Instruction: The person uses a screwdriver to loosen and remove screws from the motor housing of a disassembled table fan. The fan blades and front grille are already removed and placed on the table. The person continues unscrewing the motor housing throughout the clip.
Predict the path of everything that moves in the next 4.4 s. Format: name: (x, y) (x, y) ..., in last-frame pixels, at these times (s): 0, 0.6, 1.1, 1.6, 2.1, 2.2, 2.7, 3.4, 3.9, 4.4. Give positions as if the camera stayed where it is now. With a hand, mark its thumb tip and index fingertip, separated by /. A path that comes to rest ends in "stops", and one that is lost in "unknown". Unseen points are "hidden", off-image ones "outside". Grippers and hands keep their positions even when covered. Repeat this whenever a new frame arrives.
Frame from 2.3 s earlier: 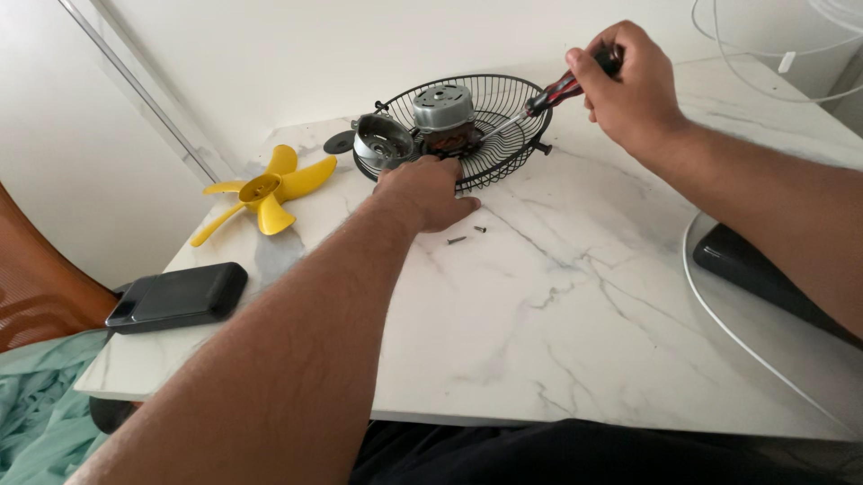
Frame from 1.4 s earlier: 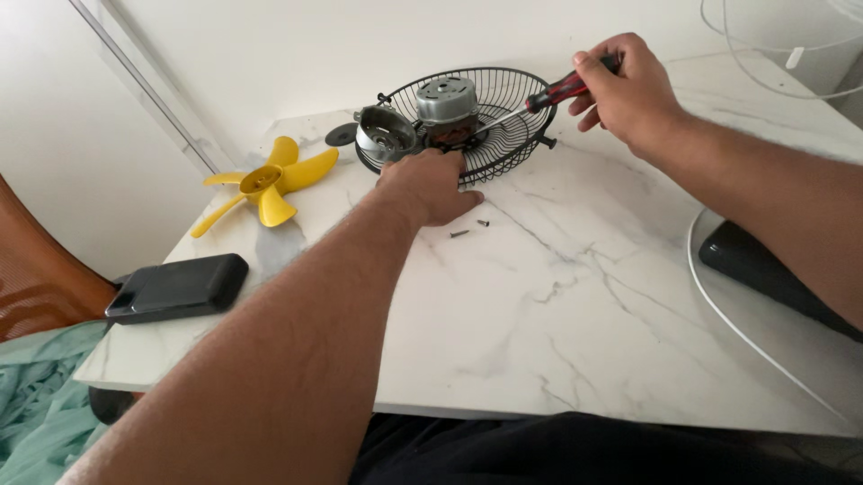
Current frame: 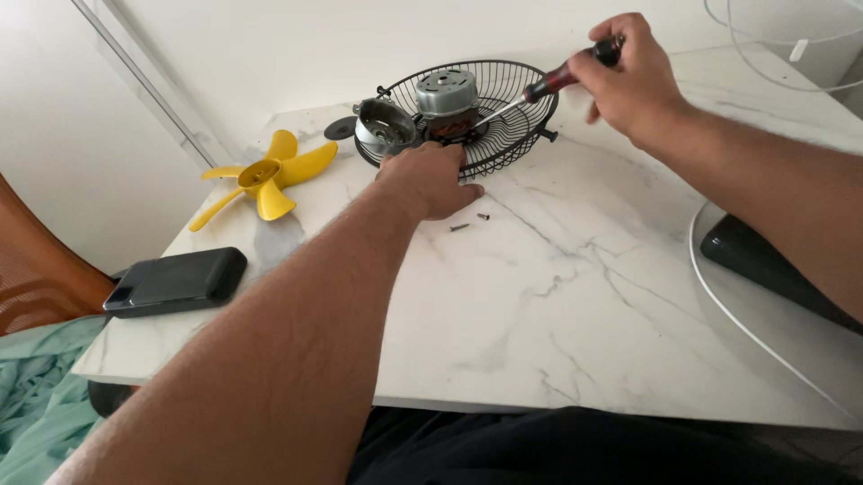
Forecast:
right hand: (577, 57)/(600, 37) (582, 60)/(594, 49) (574, 55)/(588, 57) (588, 41)/(592, 54) (581, 59)/(597, 38) (583, 67)/(595, 32) (578, 55)/(595, 47) (569, 58)/(582, 53) (571, 75)/(575, 47) (568, 71)/(583, 47)

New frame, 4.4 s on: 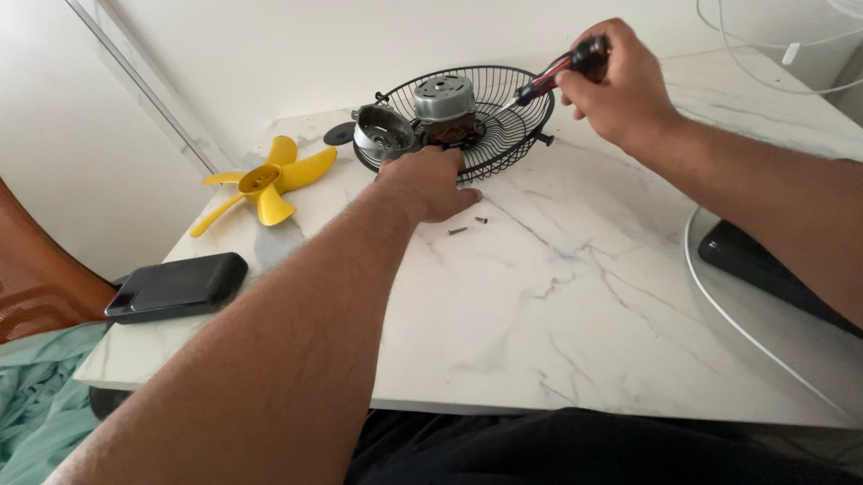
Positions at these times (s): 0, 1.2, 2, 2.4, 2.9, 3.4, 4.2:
right hand: (566, 76)/(581, 53) (576, 73)/(591, 66) (575, 82)/(593, 57) (572, 79)/(596, 61) (576, 72)/(595, 65) (570, 71)/(587, 44) (572, 63)/(586, 56)

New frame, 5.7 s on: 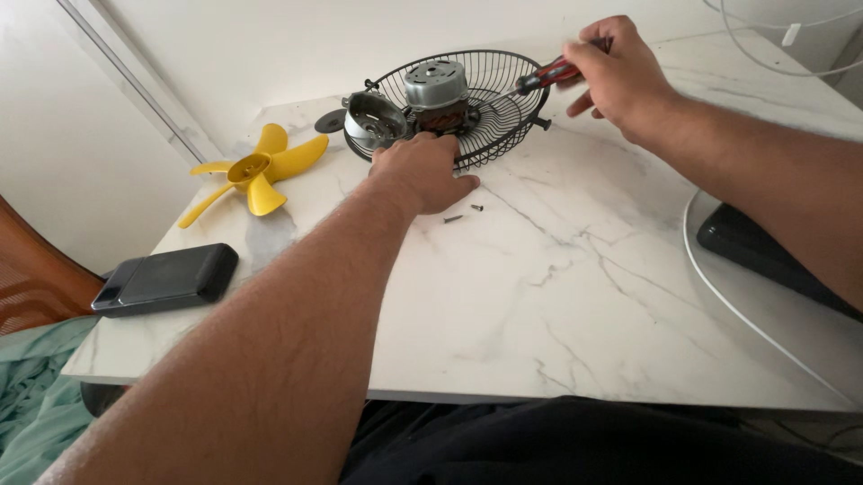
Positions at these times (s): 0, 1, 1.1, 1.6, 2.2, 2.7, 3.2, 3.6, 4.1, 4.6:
right hand: (574, 51)/(587, 43) (564, 53)/(588, 34) (571, 66)/(586, 25) (570, 41)/(585, 38) (571, 65)/(587, 35) (568, 46)/(582, 39) (571, 73)/(586, 31) (577, 69)/(588, 34) stops

